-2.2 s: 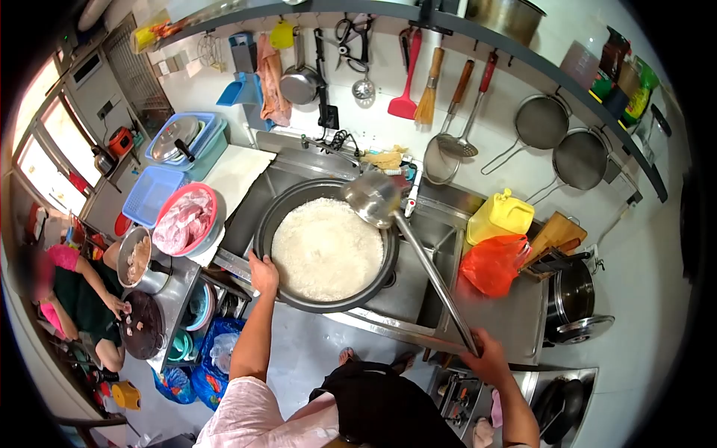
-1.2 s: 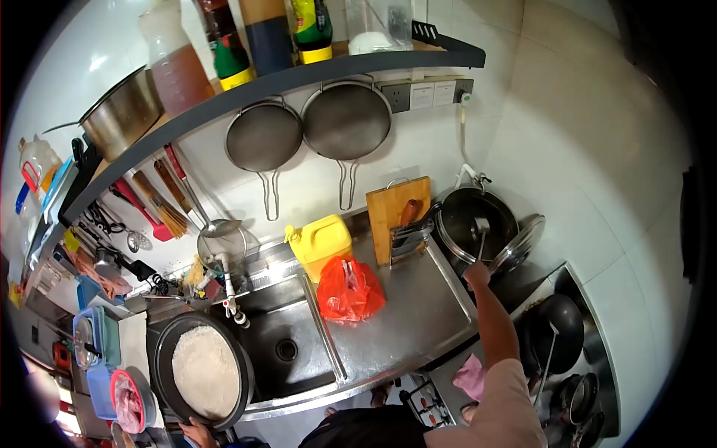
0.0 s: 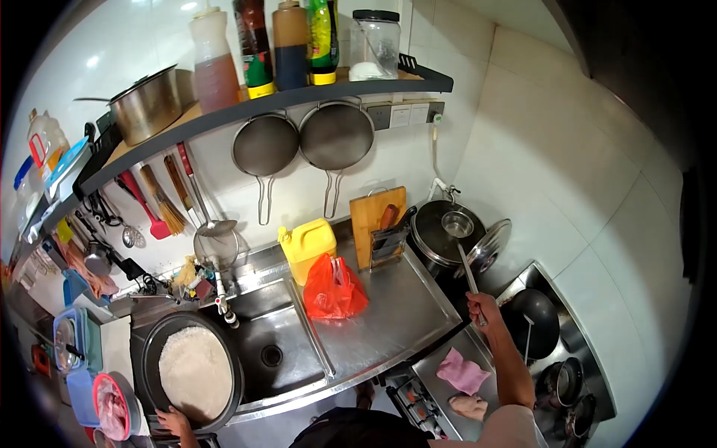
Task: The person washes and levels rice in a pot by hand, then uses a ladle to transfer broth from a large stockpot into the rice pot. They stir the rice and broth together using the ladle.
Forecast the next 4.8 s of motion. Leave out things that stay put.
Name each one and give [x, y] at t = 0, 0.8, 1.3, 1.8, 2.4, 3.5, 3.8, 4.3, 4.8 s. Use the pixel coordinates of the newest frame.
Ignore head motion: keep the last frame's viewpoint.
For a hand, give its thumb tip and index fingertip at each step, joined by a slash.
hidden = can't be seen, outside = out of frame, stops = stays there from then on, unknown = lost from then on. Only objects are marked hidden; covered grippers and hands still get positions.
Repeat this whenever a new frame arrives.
long-handled steel ladle: [465, 260] [342, 372] [213, 403] [170, 396] [144, 402] [144, 353] [178, 342] [364, 288] [414, 288]
left hand: [169, 409]/[154, 410] [167, 407]/[157, 411] [165, 410]/[158, 414] [164, 411]/[156, 414] [162, 412]/[155, 414] [161, 411]/[155, 414] [163, 411]/[156, 413] [164, 407]/[162, 415] [188, 421]/[191, 429]
right hand: [469, 293]/[475, 299] [410, 444]/[398, 429] [278, 442]/[271, 435] [203, 408]/[203, 412] [166, 402]/[168, 407] [216, 393]/[194, 371] [271, 405]/[255, 384] [394, 391]/[392, 367] [416, 351]/[416, 333]

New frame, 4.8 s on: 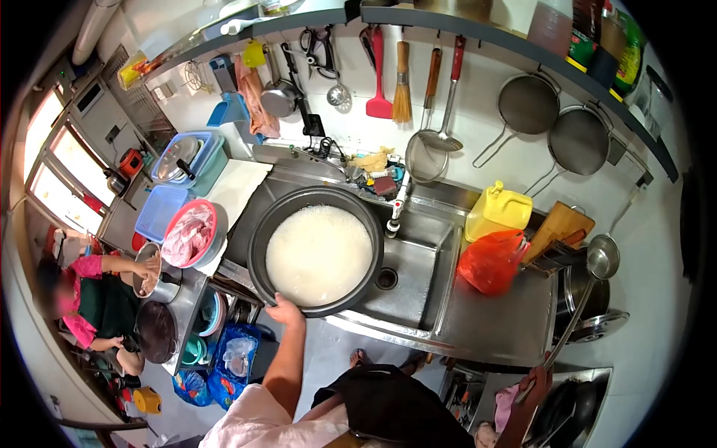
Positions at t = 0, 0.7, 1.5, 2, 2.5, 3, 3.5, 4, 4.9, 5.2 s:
long-handled steel ladle: [577, 315] [583, 336] [578, 351] [563, 345] [569, 353] [559, 346] [558, 350] [556, 343] [563, 371] [558, 354]
left hand: [276, 292]/[271, 300] [259, 260]/[253, 263] [290, 298]/[280, 300] [265, 276]/[263, 277] [296, 299]/[289, 303] [266, 279]/[261, 276] [270, 282]/[265, 281] [268, 283]/[259, 280] [295, 233]/[294, 223] [300, 238]/[297, 227]
right hand: [541, 366]/[549, 351] [536, 370]/[549, 359] [539, 374]/[544, 366] [527, 371]/[527, 371] [530, 375]/[535, 368] [526, 368]/[528, 362] [524, 371]/[526, 365] [523, 369]/[526, 362] [525, 394]/[522, 393] [520, 384]/[521, 378]

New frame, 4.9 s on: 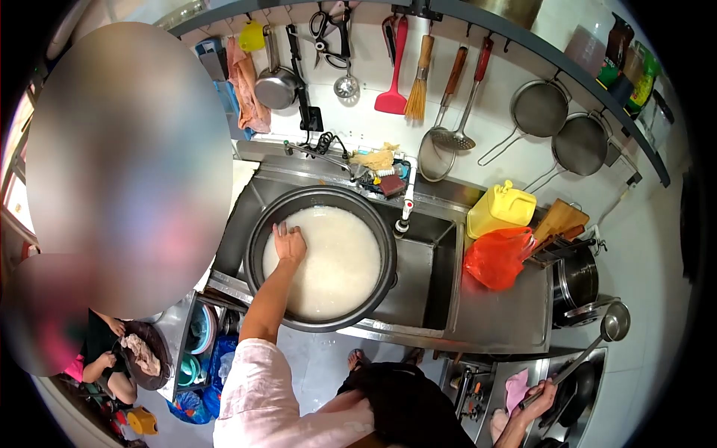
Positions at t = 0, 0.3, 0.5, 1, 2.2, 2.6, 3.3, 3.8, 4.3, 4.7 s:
long-handled steel ladle: [584, 355] [577, 340] [578, 331] [593, 306] [592, 291] [610, 311] [515, 342] [430, 313] [403, 306] [367, 279]
left hand: [298, 239]/[295, 228] [304, 245]/[299, 232] [305, 244]/[298, 229] [312, 253]/[306, 238] [314, 277]/[308, 283] [303, 279]/[301, 284] [319, 296]/[320, 290] [316, 297]/[316, 296] stops
right hand: [552, 380]/[550, 379] [546, 371]/[546, 366] [549, 363]/[549, 359] [569, 327]/[567, 330] [582, 313]/[583, 322] [596, 347]/[595, 349] [531, 431]/[525, 416] [480, 388]/[471, 375] [456, 380]/[449, 362] [422, 355]/[417, 336]

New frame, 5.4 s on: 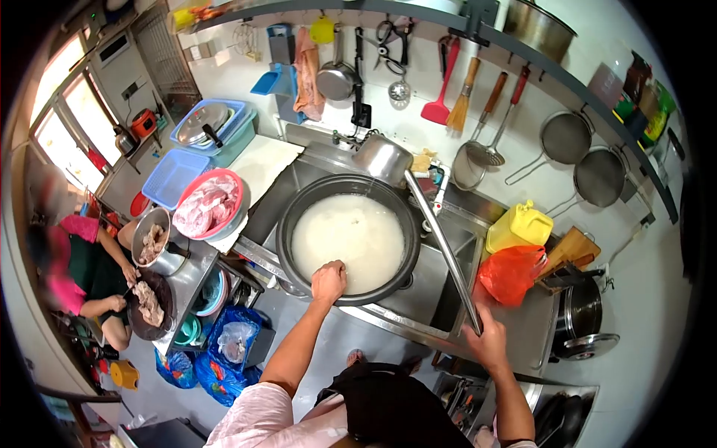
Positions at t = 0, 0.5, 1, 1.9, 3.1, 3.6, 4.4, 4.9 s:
long-handled steel ladle: [430, 220] [591, 293] [573, 326] [585, 316] [576, 347] [469, 303] [390, 266] [376, 249]
right hand: [467, 326]/[476, 302] [547, 379]/[550, 365] [557, 330]/[557, 333] [578, 329]/[578, 331] [560, 417]/[558, 404] [498, 396]/[489, 381] [431, 337]/[426, 324] [420, 323]/[416, 310]

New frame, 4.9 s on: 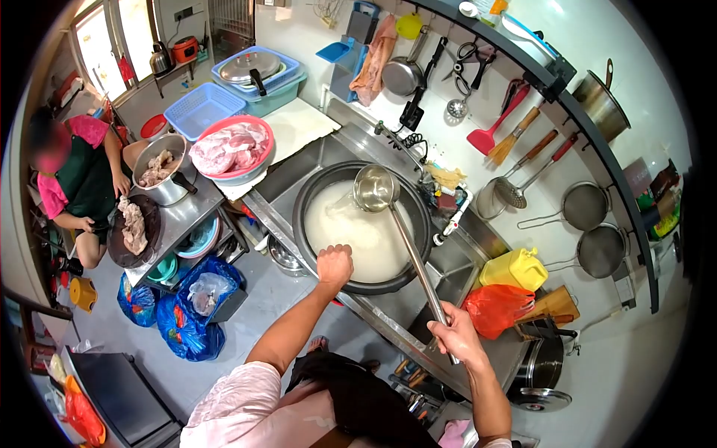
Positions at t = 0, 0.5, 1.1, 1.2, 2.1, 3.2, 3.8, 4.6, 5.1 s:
long-handled steel ladle: [409, 244] [430, 247] [528, 324] [546, 343] [539, 369] [556, 379] [541, 392] [462, 303] [440, 274]
right hand: [430, 325]/[427, 312] [466, 350]/[474, 329] [494, 410]/[495, 399] [503, 415]/[504, 407] [532, 373]/[531, 377] [541, 399]/[540, 397] outside/[514, 441] [466, 374]/[460, 364] [450, 343]/[447, 334]

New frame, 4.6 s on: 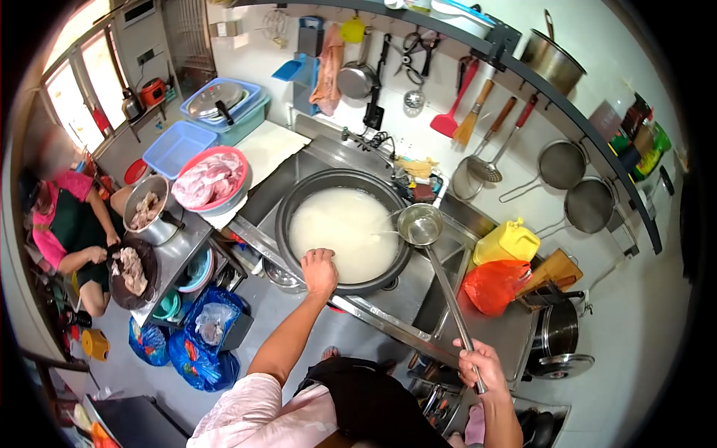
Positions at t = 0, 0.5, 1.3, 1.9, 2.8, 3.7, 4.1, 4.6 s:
long-handled steel ladle: [445, 283] [416, 259] [374, 228] [415, 246] [578, 335] [559, 335] [564, 338] [575, 352]
right hand: [464, 353]/[456, 344] [439, 324]/[436, 316] [403, 298]/[403, 294] [462, 343]/[466, 321] [549, 364]/[549, 357] [555, 334]/[557, 338] [554, 351]/[554, 354] [560, 386]/[558, 385]

